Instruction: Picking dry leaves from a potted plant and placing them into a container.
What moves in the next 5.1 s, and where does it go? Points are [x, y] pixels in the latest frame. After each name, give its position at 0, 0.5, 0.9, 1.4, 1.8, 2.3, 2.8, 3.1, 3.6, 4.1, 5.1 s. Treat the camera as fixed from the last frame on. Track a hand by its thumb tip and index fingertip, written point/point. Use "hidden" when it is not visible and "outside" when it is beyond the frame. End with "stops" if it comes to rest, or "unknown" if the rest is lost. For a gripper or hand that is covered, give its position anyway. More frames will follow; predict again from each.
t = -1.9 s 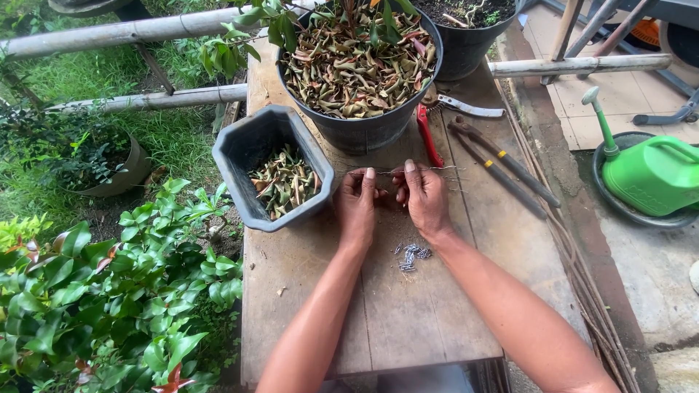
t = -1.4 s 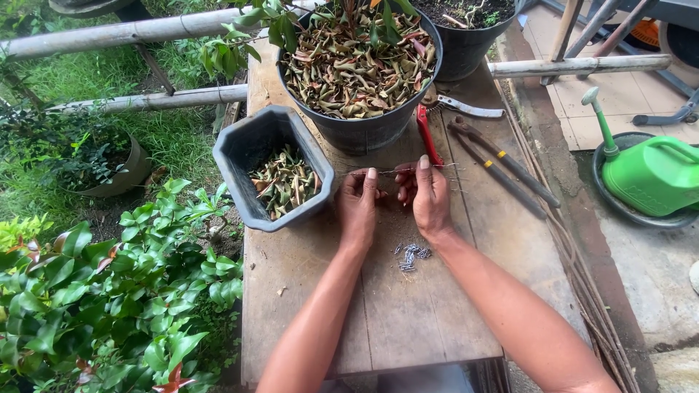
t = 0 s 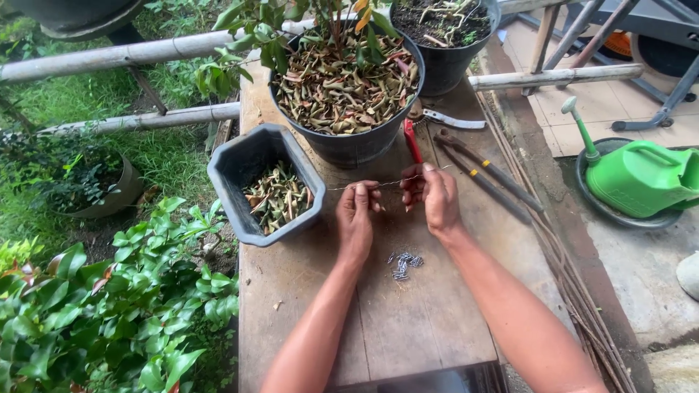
thin metal wire: [391, 182] [395, 178] [394, 180] [394, 141] [414, 108] [432, 118] [447, 114] [425, 115] [409, 127] [413, 125] [414, 130]
left hand: [360, 185]/[375, 184] [363, 186]/[378, 181] [356, 186]/[376, 180] [353, 146]/[374, 138] [345, 128]/[360, 115] [356, 124]/[365, 119] [334, 127]/[352, 122] [346, 125]/[355, 125] [372, 122]/[375, 122] [368, 124]/[371, 119] [363, 128]/[364, 125]
right hand: [427, 165]/[405, 174] [434, 154]/[410, 168] [439, 154]/[418, 170] [428, 126]/[420, 127] [396, 113]/[394, 111] [391, 121]/[391, 127] [401, 113]/[398, 119] [393, 114]/[395, 121] [381, 124]/[382, 129] [391, 116]/[389, 124] [382, 124]/[383, 131]

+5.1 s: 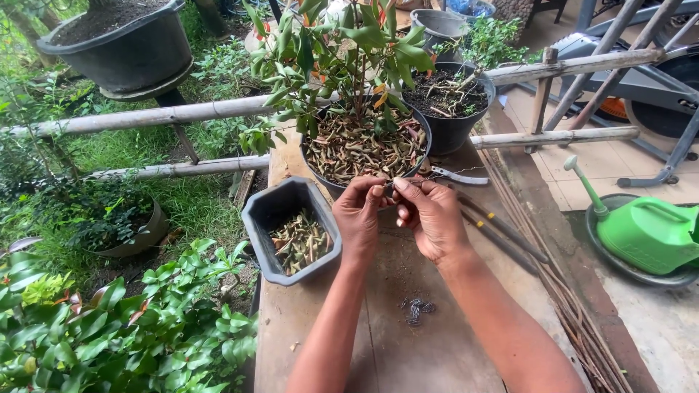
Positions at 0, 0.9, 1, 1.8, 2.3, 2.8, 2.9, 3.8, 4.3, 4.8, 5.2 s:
thin metal wire: [424, 186] [431, 191] [430, 190] [439, 224] [421, 225] [409, 225] [409, 224] [408, 222] stops
left hand: [380, 183]/[380, 181] [376, 184]/[382, 188] [375, 185]/[381, 189] [378, 227]/[385, 225] [370, 222]/[378, 220] [387, 223]/[390, 220] [380, 221]/[385, 219] [370, 222]/[382, 221] [365, 221]/[379, 221] stops
right hand: [396, 180]/[396, 186] [390, 183]/[390, 189] [392, 184]/[391, 191] [408, 220]/[407, 228] [411, 218]/[407, 226] [405, 220]/[402, 229] [412, 216]/[408, 226] [432, 211]/[415, 225] [429, 210]/[416, 224] [436, 209]/[414, 217] [443, 207]/[426, 215]

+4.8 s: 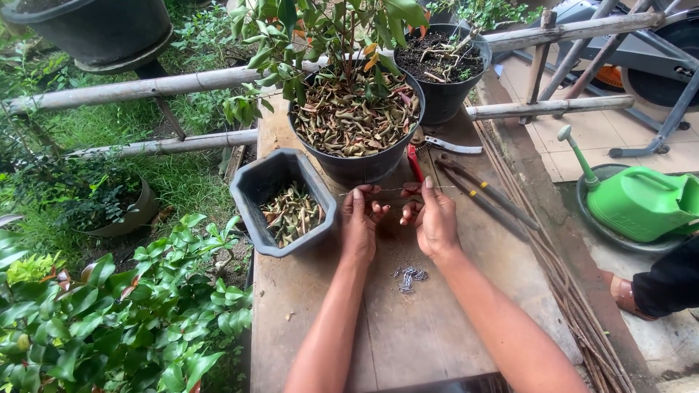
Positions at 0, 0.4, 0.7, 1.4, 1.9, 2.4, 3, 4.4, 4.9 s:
left hand: [356, 190]/[368, 186] [357, 190]/[369, 187] [356, 191]/[369, 188] [351, 190]/[365, 189] [354, 189]/[368, 190] [368, 191]/[374, 187] [372, 191]/[382, 190] [371, 191]/[376, 188] [365, 194]/[372, 194]
right hand: [429, 177]/[407, 186] [436, 175]/[419, 184] [440, 175]/[424, 185] [435, 177]/[423, 188] [433, 179]/[420, 190] [415, 182]/[414, 190] [405, 190]/[402, 195] [413, 191]/[411, 198] [429, 181]/[434, 186]

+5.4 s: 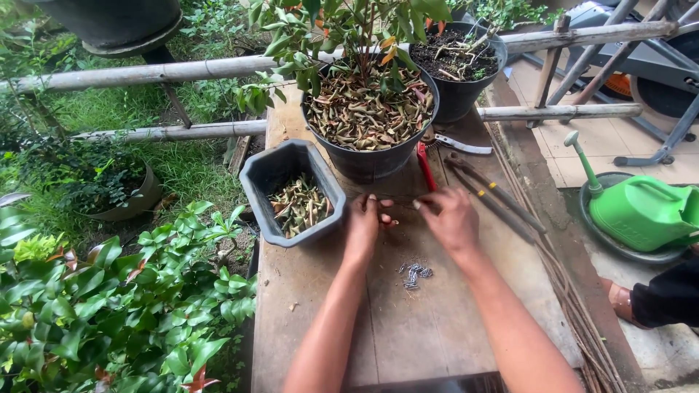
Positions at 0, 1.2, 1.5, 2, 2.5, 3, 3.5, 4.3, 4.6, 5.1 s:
thin metal wire: [402, 196] hidden hidden hidden hidden [377, 197] stops
left hand: [372, 196]/[376, 194] [320, 156]/[321, 132] [326, 156]/[318, 129] [331, 160]/[317, 129] [344, 162]/[331, 128] [344, 160]/[333, 128] [347, 165]/[336, 125] [351, 171]/[339, 134] stops
right hand: [417, 205]/[420, 202] [341, 124]/[342, 118] [331, 131]/[332, 124] [339, 116]/[340, 110] [353, 106]/[351, 98] [372, 125]/[368, 104] [405, 121]/[400, 109] [434, 83]/[420, 74] [399, 103]/[393, 92] [403, 112]/[396, 102]

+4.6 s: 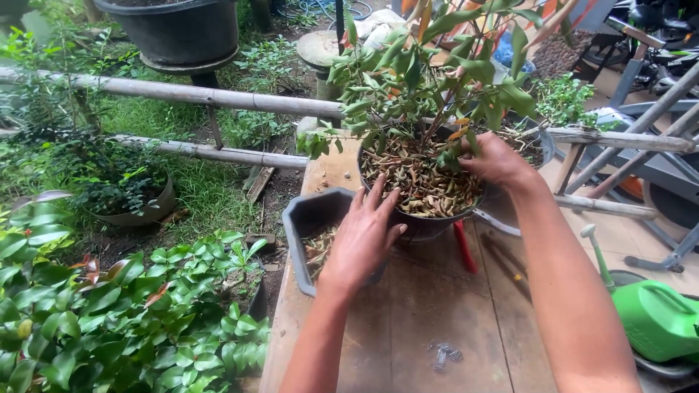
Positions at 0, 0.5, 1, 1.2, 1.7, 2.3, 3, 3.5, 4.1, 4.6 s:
left hand: [405, 230]/[397, 192] [402, 229]/[396, 190] [402, 230]/[394, 191] [399, 225]/[391, 187] [357, 206]/[355, 191] [307, 222]/[302, 204] [384, 217]/[384, 181] [388, 223]/[374, 180] [394, 226]/[384, 177] [398, 232]/[395, 189]
right hand: [449, 170]/[443, 160] [453, 180]/[446, 170] [470, 152]/[464, 150] [472, 152]/[474, 142] [474, 189]/[476, 184] [337, 275]/[323, 251] [419, 205]/[416, 176] [406, 177]/[394, 170] [456, 191]/[438, 181] [450, 201]/[451, 188]

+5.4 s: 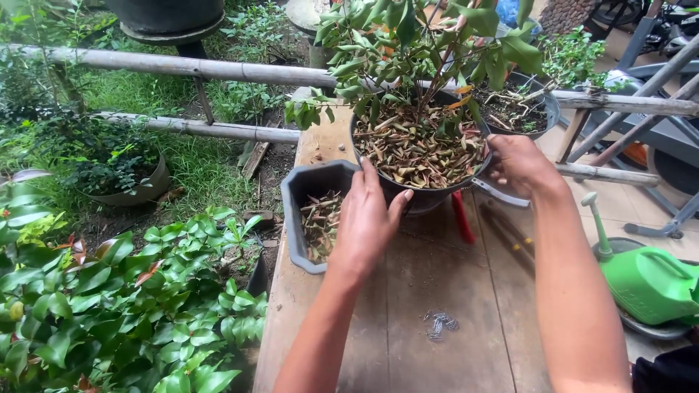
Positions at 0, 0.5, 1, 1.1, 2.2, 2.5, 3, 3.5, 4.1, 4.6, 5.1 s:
left hand: [410, 193]/[363, 161] [413, 190]/[355, 142] [423, 188]/[368, 132] [422, 185]/[368, 130] [416, 198]/[391, 160] [416, 202]/[390, 162] [418, 206]/[393, 163] [417, 207]/[393, 163] stops
right hand: [488, 141]/[483, 150] [491, 161]/[484, 167] [487, 173]/[475, 186] [483, 172]/[476, 175] [471, 154]/[458, 151] [467, 153]/[446, 144] [467, 156]/[456, 146] [447, 167]/[435, 163] [447, 172]/[439, 168] [445, 186]/[449, 149] [455, 162]/[455, 133]

